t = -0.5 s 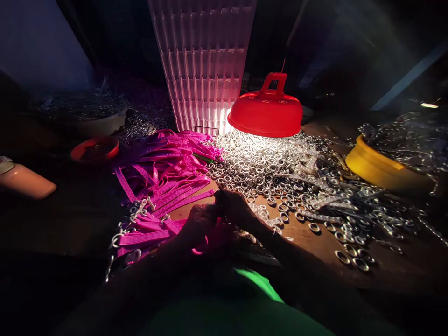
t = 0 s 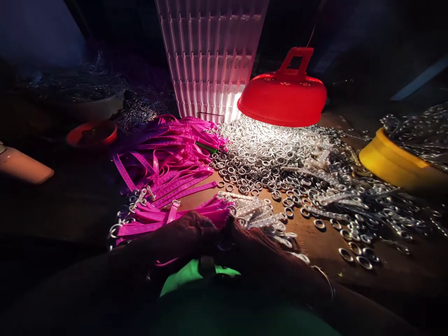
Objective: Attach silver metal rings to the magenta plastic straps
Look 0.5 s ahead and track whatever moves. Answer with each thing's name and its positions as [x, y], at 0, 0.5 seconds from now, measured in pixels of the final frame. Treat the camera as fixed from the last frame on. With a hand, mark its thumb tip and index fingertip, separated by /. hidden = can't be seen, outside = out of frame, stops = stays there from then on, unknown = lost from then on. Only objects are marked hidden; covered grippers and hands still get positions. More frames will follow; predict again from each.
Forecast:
magenta plastic strap: [168, 261] [216, 237]
left hand: [226, 231]/[216, 241] [226, 248]/[221, 263]

